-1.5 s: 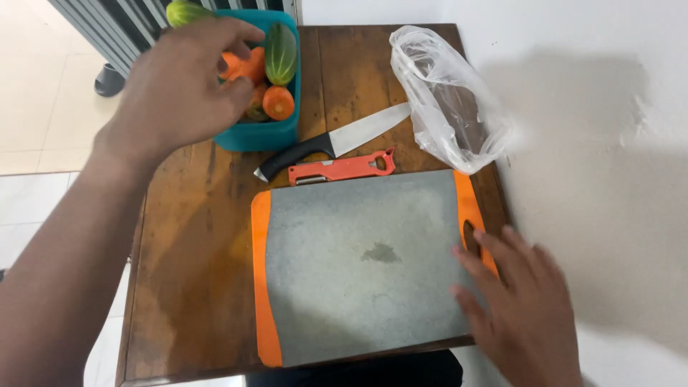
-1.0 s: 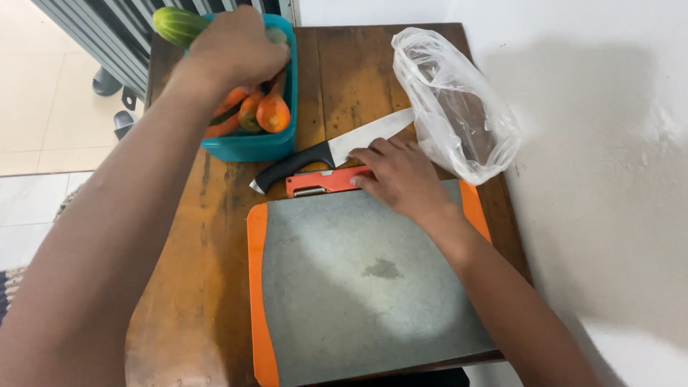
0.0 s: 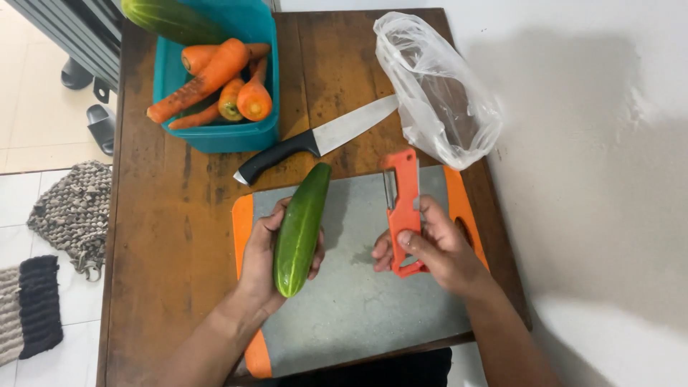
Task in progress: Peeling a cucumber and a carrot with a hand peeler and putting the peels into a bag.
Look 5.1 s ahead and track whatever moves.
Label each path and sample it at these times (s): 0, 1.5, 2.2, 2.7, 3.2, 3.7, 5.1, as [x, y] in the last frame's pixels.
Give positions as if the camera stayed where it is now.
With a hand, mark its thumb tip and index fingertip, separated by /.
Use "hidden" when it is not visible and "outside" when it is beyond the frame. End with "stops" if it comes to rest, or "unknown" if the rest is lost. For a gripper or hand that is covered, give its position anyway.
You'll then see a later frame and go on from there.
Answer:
green cucumber: [302, 230] [336, 290] [313, 277] [323, 261] [328, 268] [339, 299] [335, 259]
orange-red hand peeler: [405, 213] [360, 285] [448, 271] [356, 314] [349, 333] [381, 184] [359, 319]
left hand: [281, 211]/[310, 203] [312, 260]/[349, 277] [305, 252]/[326, 264] [299, 230]/[340, 250] [306, 238]/[334, 263] [320, 265]/[358, 274] [309, 232]/[341, 237]
right hand: [400, 240]/[392, 218] [383, 309]/[390, 291] [443, 251]/[470, 280] [379, 326]/[380, 315] [363, 344]/[385, 329] [390, 198]/[413, 204] [374, 332]/[393, 321]

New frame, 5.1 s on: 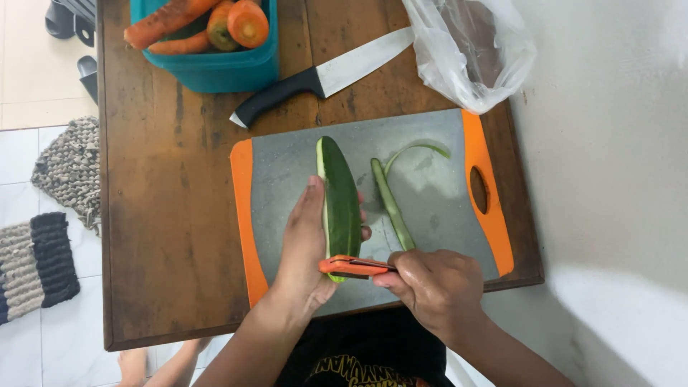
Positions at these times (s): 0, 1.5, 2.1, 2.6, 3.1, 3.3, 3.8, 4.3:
green cucumber: [340, 207] [314, 211] [370, 262] [360, 239] [360, 242] [358, 241] [347, 261] [341, 233]
orange-red hand peeler: [365, 268] [499, 154] [442, 159] [392, 223] [385, 225] [382, 226] [432, 171] [474, 187]
left hand: [312, 178]/[347, 185] [326, 210]/[305, 179] [378, 273]/[378, 215] [380, 262]/[362, 191] [381, 260]/[363, 191] [380, 255]/[360, 194] [364, 286]/[357, 233] [324, 208]/[351, 221]
right hand: [381, 282]/[401, 272] [462, 157]/[443, 154] [417, 179]/[437, 154] [409, 241]/[425, 253] [397, 248]/[418, 244] [395, 247]/[418, 247] [427, 190]/[459, 196] [449, 192]/[425, 191]

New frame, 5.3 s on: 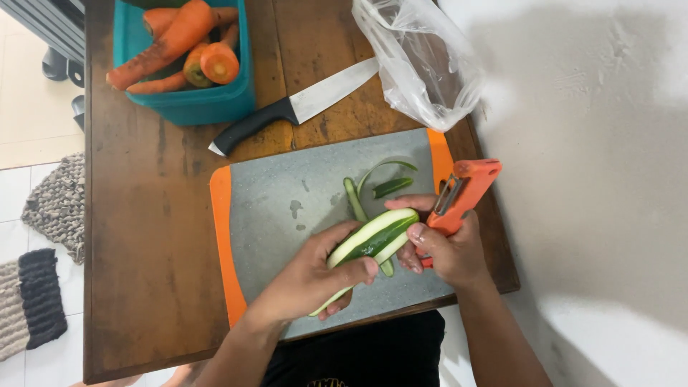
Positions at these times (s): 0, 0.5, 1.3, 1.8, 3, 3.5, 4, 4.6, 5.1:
green cucumber: [365, 249] [368, 231] [319, 232] [306, 252] [336, 236] [333, 230] [319, 235] [317, 238] [310, 233]
orange-red hand peeler: [456, 206] [467, 229] [406, 276] [424, 265] [398, 273] [410, 255] [437, 232] [395, 243] [360, 257]
left hand: [378, 265]/[380, 252] [335, 233]/[333, 209] [278, 231]/[332, 205] [323, 254]/[327, 211] [311, 208]/[354, 221] [309, 209]/[342, 202] [304, 215]/[329, 213] [291, 206]/[329, 204] [275, 201]/[321, 208]
right hand: [408, 224]/[391, 206] [414, 235]/[419, 210] [354, 291]/[366, 265] [402, 269]/[378, 245] [357, 296]/[369, 257] [380, 279]/[378, 258] [433, 244]/[424, 202] [390, 259]/[380, 265] [385, 274]/[374, 266]

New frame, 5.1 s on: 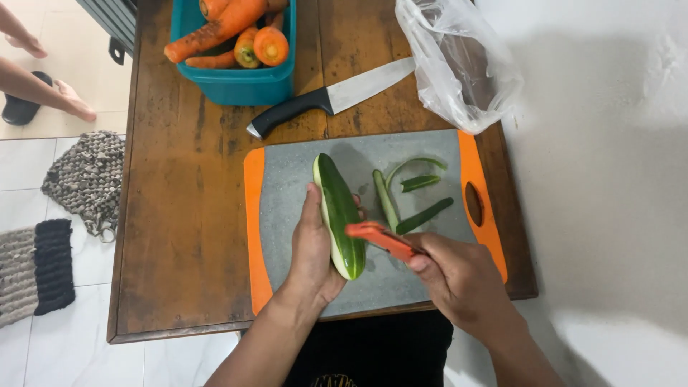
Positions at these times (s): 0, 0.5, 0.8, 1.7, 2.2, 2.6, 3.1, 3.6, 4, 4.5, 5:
green cucumber: [340, 216] [343, 225] [340, 225] [341, 220] [360, 244] [354, 226] [339, 232] [298, 178] [313, 172] [313, 188] [313, 188]
orange-red hand peeler: [389, 243] [369, 280] [363, 283] [368, 280] [379, 210] [424, 150] [436, 180] [454, 143] [453, 141] [470, 143] [470, 143]
bunch of green cucumber peels: [420, 189] [420, 189] [420, 189] [420, 189] [420, 189] [420, 189] [420, 189] [420, 189] [420, 189] [399, 205] [430, 228]
left hand: [309, 182]/[352, 193] [312, 186]/[350, 206] [307, 189]/[346, 206] [308, 187]/[347, 189] [330, 206]/[378, 222] [329, 200]/[365, 186] [338, 235]/[364, 199] [302, 212]/[284, 156] [323, 211]/[307, 154] [346, 227]/[361, 201] [340, 216]/[321, 175]
right hand: [416, 259]/[400, 254] [386, 295]/[420, 283] [374, 298]/[417, 288] [384, 296]/[418, 283] [396, 231]/[426, 236] [464, 165]/[453, 175] [450, 204]/[456, 178] [461, 168]/[464, 154] [456, 170]/[465, 131] [370, 232]/[387, 179] [393, 222]/[386, 204]

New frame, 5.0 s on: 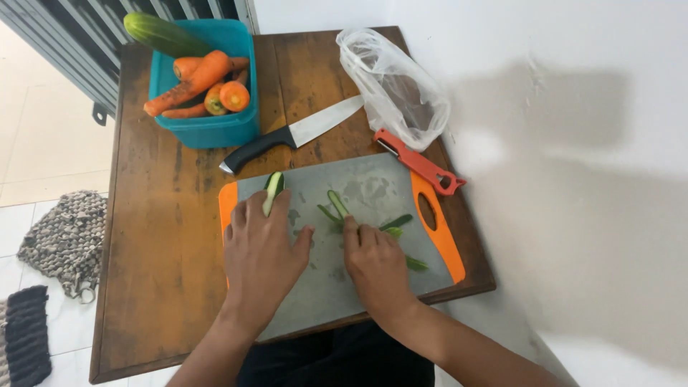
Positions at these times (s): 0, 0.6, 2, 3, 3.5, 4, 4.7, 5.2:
green cucumber: [272, 191] [272, 191] [272, 191] [272, 191] [272, 191] [272, 191] [270, 206] [336, 211]
translucent plastic bag: [393, 88] [402, 85] [387, 82] [389, 73] [392, 57] [392, 48] [367, 46] [367, 46]
bunch of green cucumber peels: [385, 231] [420, 161] [376, 95] [383, 91] [386, 73] [390, 60] [373, 59] [373, 59]
pale cucumber peel strip: [340, 206] [340, 206] [357, 215] hidden hidden hidden hidden hidden
left hand: [307, 231]/[286, 196] [354, 65]/[361, 76] [350, 100]/[343, 59] [362, 64]/[351, 33] [372, 36]/[357, 51] [391, 24]/[364, 11] [276, 244]/[254, 204] [329, 258]/[321, 221]
right hand: [358, 234]/[350, 218] [418, 161]/[420, 133] [356, 219]/[361, 202] [414, 69]/[395, 49] [452, 54]/[462, 27] [414, 69]/[409, 57] [423, 189]/[424, 169] [339, 240]/[337, 214]

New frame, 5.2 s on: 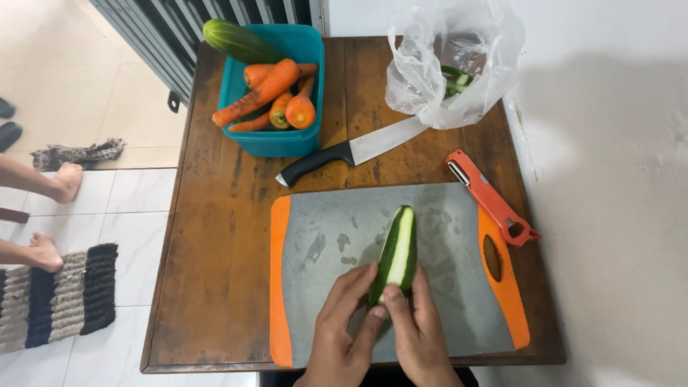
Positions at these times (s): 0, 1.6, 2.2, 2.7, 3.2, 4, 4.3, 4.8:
green cucumber: [396, 258] [378, 275] [354, 291] [358, 295] [358, 295] [358, 295] [358, 295] [394, 193]
orange-red hand peeler: [491, 199] [491, 199] [491, 199] [491, 199] [471, 189] [461, 239] [467, 254] hidden
large carrot with dark marks: [258, 94] [258, 94] [230, 61] [341, 198] [383, 225] [333, 197] [333, 204] [350, 228]
left hand: [380, 307]/[376, 264] [231, 102]/[215, 114] [202, 52]/[191, 36] [320, 142]/[344, 152] [378, 188]/[400, 203] [330, 224]/[342, 182] [338, 201]/[341, 172] [355, 243]/[355, 211]
right hand: [392, 284]/[391, 249] [396, 290]/[398, 255] [374, 311]/[377, 274] [398, 303]/[401, 260] [476, 207]/[484, 191] [468, 269]/[486, 229] [390, 294]/[407, 237] [400, 213]/[390, 162]

